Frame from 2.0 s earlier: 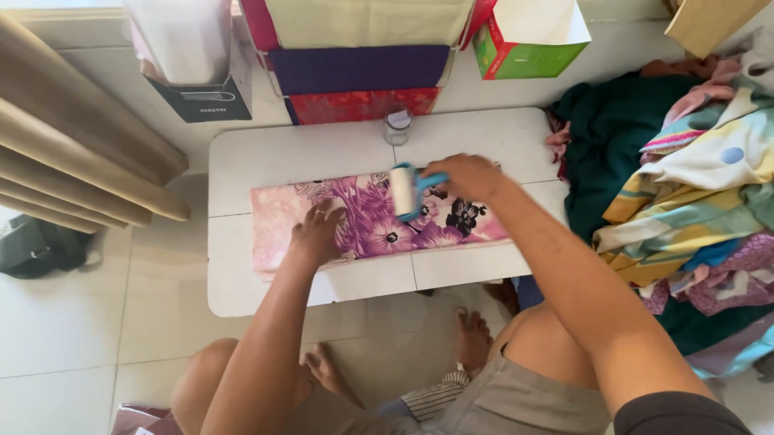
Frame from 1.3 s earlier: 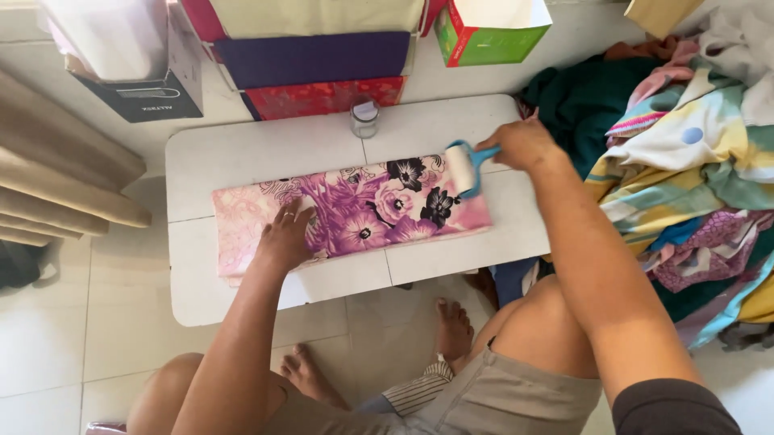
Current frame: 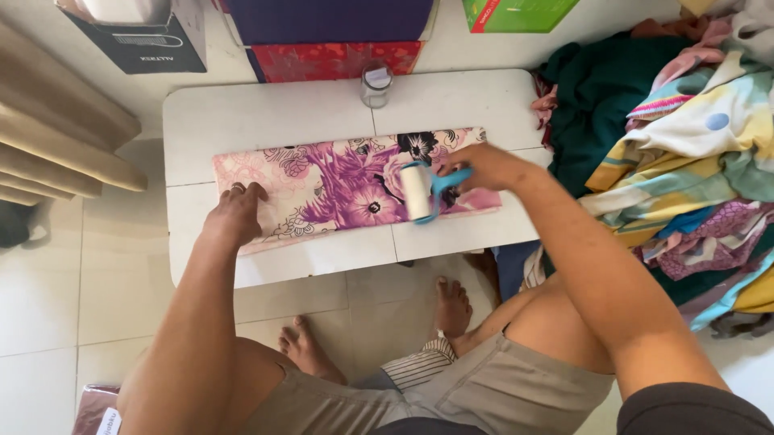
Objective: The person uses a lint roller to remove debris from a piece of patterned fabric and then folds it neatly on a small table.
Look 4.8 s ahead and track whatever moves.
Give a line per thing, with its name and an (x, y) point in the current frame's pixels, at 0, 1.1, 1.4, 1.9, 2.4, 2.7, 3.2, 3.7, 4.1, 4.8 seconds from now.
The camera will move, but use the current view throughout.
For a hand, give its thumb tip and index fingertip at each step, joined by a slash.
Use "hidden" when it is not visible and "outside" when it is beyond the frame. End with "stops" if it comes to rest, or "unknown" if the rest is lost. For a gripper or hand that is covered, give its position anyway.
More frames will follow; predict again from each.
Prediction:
blue lint roller: (428, 188) (317, 203) (252, 216) (241, 220) (388, 196) (453, 178) (337, 162) (252, 174) (227, 180) (449, 148)
left hand: (254, 233)/(260, 199) (248, 195)/(245, 174) (233, 195)/(237, 171) (208, 210)/(217, 183) (228, 228)/(229, 208) (231, 241)/(227, 204) (220, 228)/(224, 188) (201, 211)/(206, 175) (217, 207)/(213, 176) (249, 214)/(232, 193)
right hand: (460, 194)/(443, 177) (341, 204)/(324, 192) (283, 219)/(262, 203) (271, 227)/(251, 208) (424, 199)/(403, 186) (482, 182)/(470, 165) (363, 159)/(342, 150) (273, 170)/(251, 165) (255, 180)/(232, 168) (479, 152)/(463, 135)

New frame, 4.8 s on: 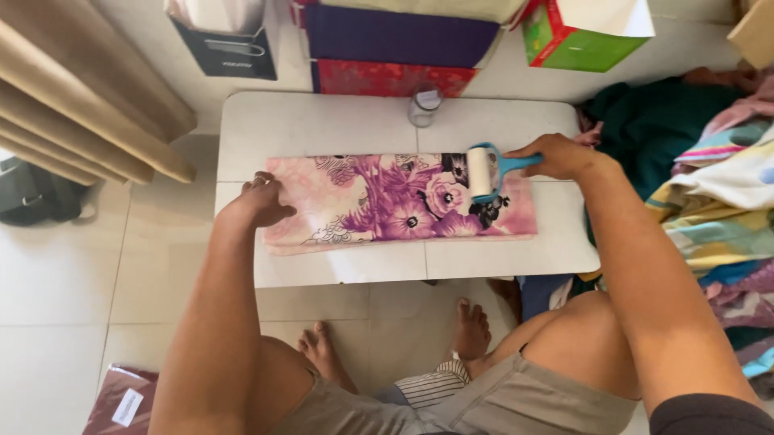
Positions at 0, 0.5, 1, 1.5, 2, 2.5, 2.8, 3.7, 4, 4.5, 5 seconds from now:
blue lint roller: (493, 169) (510, 173) (479, 213) (507, 197) (359, 217) (317, 220) (405, 214) (651, 27) (623, 21) (611, 34) (611, 34)
left hand: (291, 214)/(276, 191) (314, 202)/(301, 180) (290, 241)/(292, 228) (290, 238)/(290, 234) (263, 210)/(271, 203) (265, 216)/(267, 198) (287, 236)/(284, 218) (308, 218)/(303, 197) (315, 221)/(310, 200) (313, 221)/(309, 197) (331, 214)/(329, 186)
right hand: (524, 176)/(509, 158) (539, 183)/(524, 163) (511, 227)/(494, 207) (544, 206)/(526, 188) (384, 221)/(364, 206) (346, 227)/(326, 210) (439, 222)/(419, 206) (646, 91)/(687, 42) (622, 47)/(654, 29) (696, 85)/(739, 55) (511, 185)/(531, 185)

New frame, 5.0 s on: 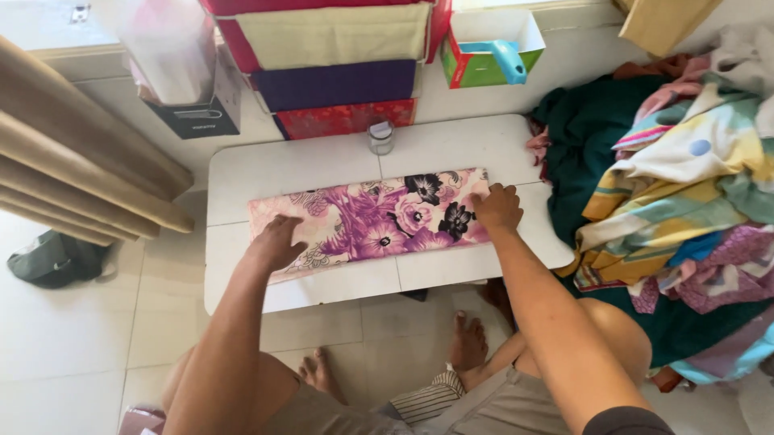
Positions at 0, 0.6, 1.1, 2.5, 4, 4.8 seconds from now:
blue lint roller: (496, 53) (496, 53) (496, 53) (496, 53) (412, 232) (413, 231)
pink floral fabric: (375, 221) (397, 220) (389, 227) (372, 226) stops
left hand: (304, 246)/(300, 221) (425, 196)/(392, 173) (383, 187)/(396, 187) (376, 244)/(350, 204) (331, 268)/(328, 218) (331, 269)/(328, 219)
right hand: (472, 196)/(492, 193) (502, 181)/(508, 179) (406, 176)/(414, 169) (379, 226)/(396, 186) (444, 233)/(426, 225) (446, 223)/(425, 223)

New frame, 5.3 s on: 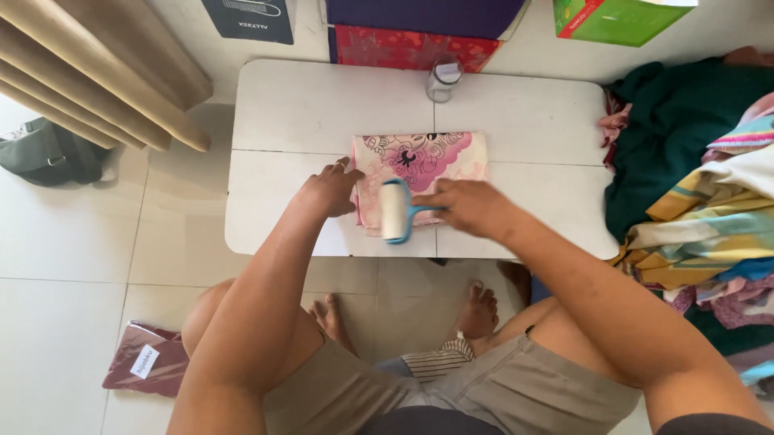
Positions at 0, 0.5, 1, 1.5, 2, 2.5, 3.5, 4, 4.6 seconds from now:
blue lint roller: (405, 210) (383, 213) (400, 209) (494, 197) (465, 175) (449, 177) (385, 174) (376, 158) (416, 159)
left hand: (350, 208)/(361, 176) (340, 196)/(357, 181) (355, 213)/(365, 177) (359, 221)/(363, 171) (359, 223)/(361, 167) (360, 225)/(362, 166) (342, 191)/(343, 151) (338, 187)/(337, 165) (360, 190)/(364, 158)
right hand: (438, 214)/(410, 202) (412, 219)/(388, 207) (437, 219)/(410, 205) (530, 200)/(505, 186) (504, 180)/(476, 166) (478, 175)/(456, 168) (411, 170)/(392, 165) (400, 153)/(381, 147) (448, 158)/(426, 154)

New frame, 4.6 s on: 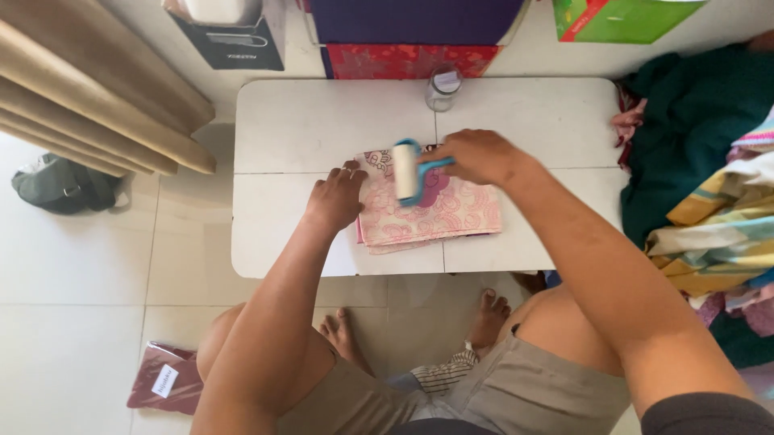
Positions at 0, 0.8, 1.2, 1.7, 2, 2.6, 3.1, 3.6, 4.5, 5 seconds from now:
blue lint roller: (414, 170) (483, 156) (476, 181) (461, 152) (462, 170) (460, 198) (418, 226) (485, 203) (370, 226) (398, 174)
left hand: (359, 205)/(362, 173) (358, 207)/(361, 175) (362, 205)/(364, 175) (360, 224)/(362, 173) (360, 226)/(362, 172) (358, 225)/(360, 174) (357, 232)/(359, 174) (356, 231)/(357, 173) (340, 201)/(340, 171) (333, 199)/(334, 181)
right hand: (444, 170)/(422, 166) (518, 152)/(492, 145) (503, 195)/(500, 184) (487, 162)/(490, 157) (488, 176)/(494, 174) (484, 207)/(492, 208) (450, 227)/(428, 220) (517, 204)/(492, 195) (393, 227)/(374, 222) (424, 172)/(402, 165)

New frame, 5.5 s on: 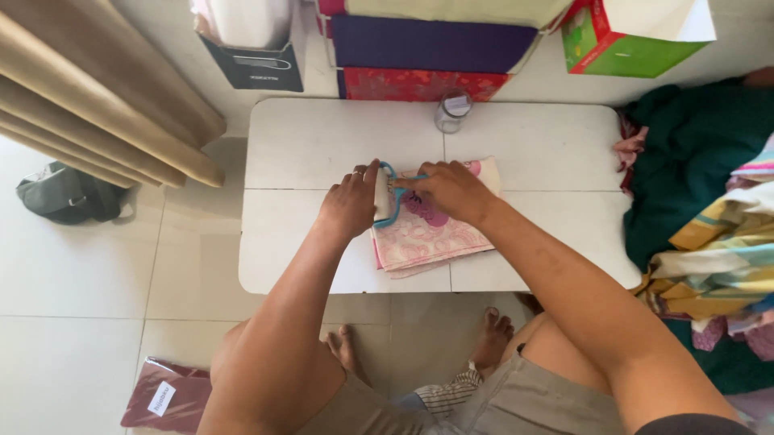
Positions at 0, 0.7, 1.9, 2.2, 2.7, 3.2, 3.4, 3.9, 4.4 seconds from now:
blue lint roller: (392, 191) (517, 175) (514, 231) (633, 73) (677, 43) stops
pink floral fabric: (437, 215) (437, 215) (437, 215) (437, 215) (437, 215) (457, 240) (440, 227) (427, 177) (427, 217)
left hand: (369, 209)/(372, 162) (366, 212)/(385, 184) (389, 215)/(389, 202) (400, 216)/(399, 185) (404, 205)/(397, 187) (426, 214)/(443, 205) (400, 208)/(410, 192) (375, 222)/(386, 209) (386, 233)/(394, 205)
right hand: (419, 190)/(399, 188) (540, 190)/(530, 177) (539, 232)/(536, 233) (664, 126)/(671, 85) (676, 67)/outside (490, 222)/(464, 192) (495, 202)/(480, 189) (511, 211)/(511, 198) (539, 139)/(554, 122)

